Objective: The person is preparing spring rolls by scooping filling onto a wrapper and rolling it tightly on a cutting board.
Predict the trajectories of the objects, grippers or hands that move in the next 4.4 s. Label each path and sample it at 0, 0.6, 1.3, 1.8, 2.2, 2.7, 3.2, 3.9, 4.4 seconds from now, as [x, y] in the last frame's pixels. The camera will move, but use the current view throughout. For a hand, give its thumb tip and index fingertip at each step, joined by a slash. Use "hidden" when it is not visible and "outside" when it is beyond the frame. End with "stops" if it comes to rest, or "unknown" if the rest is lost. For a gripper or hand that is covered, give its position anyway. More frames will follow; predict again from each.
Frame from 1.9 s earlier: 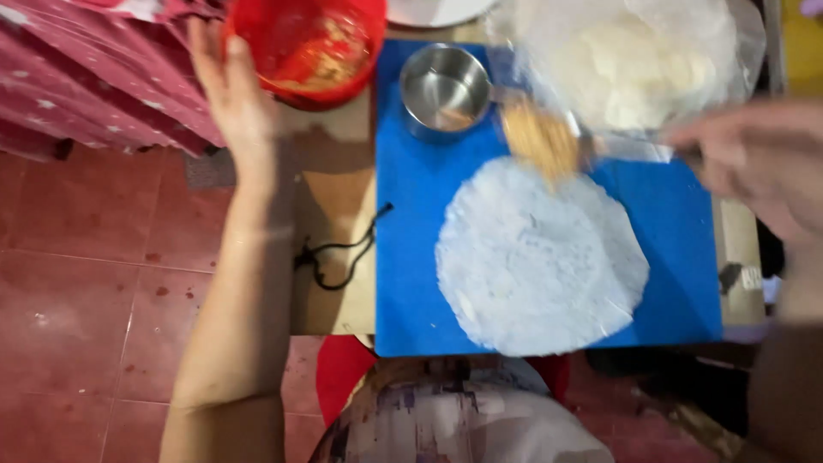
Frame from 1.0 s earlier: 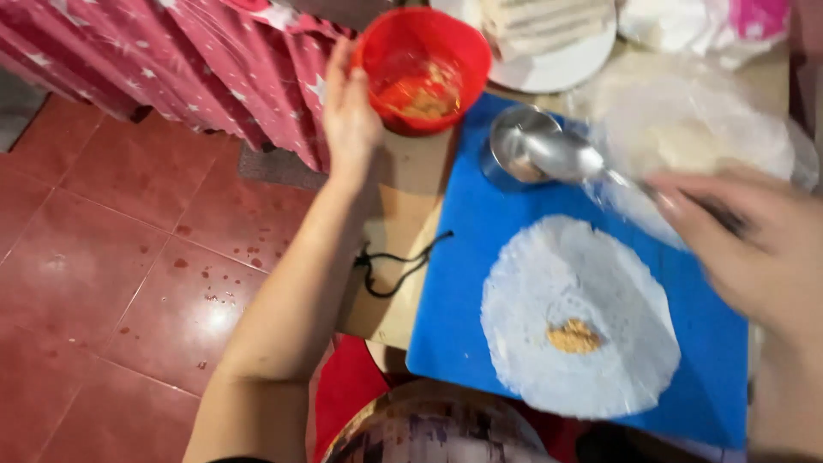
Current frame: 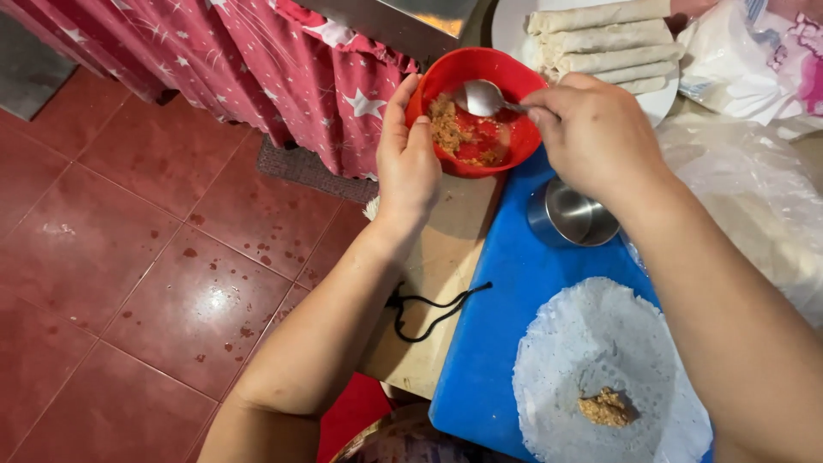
metal spoon: [517, 107] [503, 109] [550, 129] [724, 436] [674, 452] [606, 168] [575, 171] [533, 175] hidden
red plastic bowl: [478, 112] [480, 112] [484, 113] [477, 137] [474, 144] [473, 118] [472, 157] stops
portion of orange-brown filling: [606, 408] [606, 408] [606, 408] [606, 408] [594, 403] [596, 402] [596, 402] [606, 403] [634, 410]
left hand: [418, 120]/[413, 78] [418, 120]/[413, 76] [418, 113]/[406, 73] [414, 111]/[410, 77] [413, 111]/[417, 86] [415, 106]/[398, 73] [422, 100]/[394, 64] [607, 429]/[610, 397] [646, 418]/[620, 416]
right hand: [535, 110]/[527, 101] [519, 99]/[508, 104] [599, 137]/[579, 128] [757, 460]/[736, 429] outside [647, 185]/[638, 167] unknown

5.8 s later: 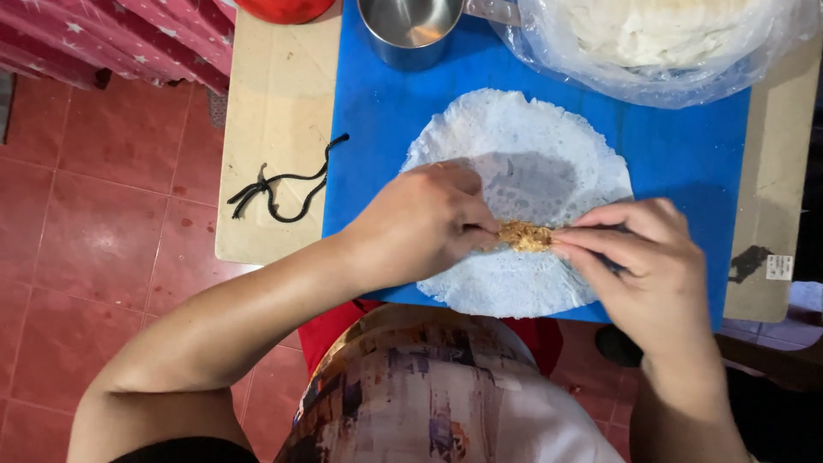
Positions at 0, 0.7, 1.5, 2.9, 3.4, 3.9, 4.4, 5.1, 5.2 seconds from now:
portion of orange-brown filling: [521, 235] [548, 238] [519, 235] [516, 234] [515, 233] [513, 232] [510, 232] stops
left hand: [501, 241]/[492, 239] [554, 251]/[533, 229] [495, 259]/[498, 210] [476, 250]/[477, 234] [465, 227]/[474, 206] [449, 240]/[455, 216] [451, 238]/[454, 229] [425, 285]/[424, 279] [423, 281]/[425, 279]
right hand: [556, 245]/[560, 232] [557, 252]/[572, 235] [537, 261]/[556, 215] [550, 254]/[554, 225] [573, 254]/[582, 225] [578, 263]/[592, 223] [570, 257]/[576, 233] [594, 304]/[596, 274] [593, 304]/[596, 275]

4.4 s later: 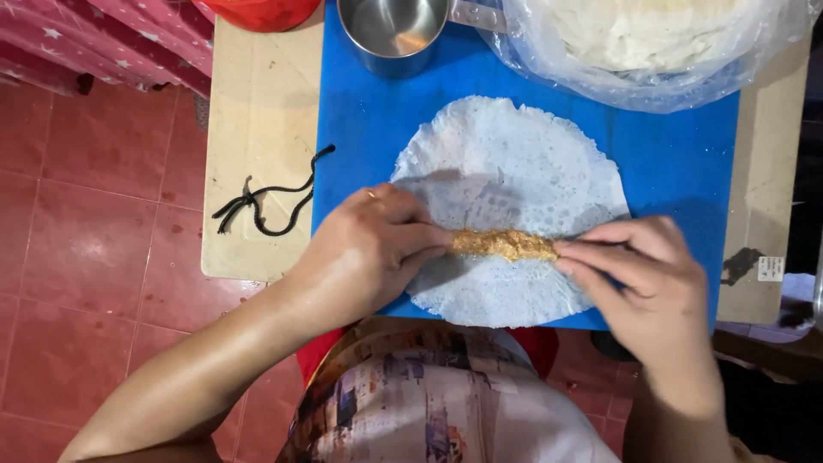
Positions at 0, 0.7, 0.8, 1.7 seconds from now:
portion of orange-brown filling: [504, 244] [500, 249] [500, 249] [477, 250]
left hand: [445, 253]/[447, 243] [419, 300]/[417, 295] [417, 296]/[419, 295] [433, 234]/[438, 193]
right hand: [565, 267]/[571, 244] [590, 314]/[591, 284] [590, 314]/[592, 285] [518, 263]/[513, 214]

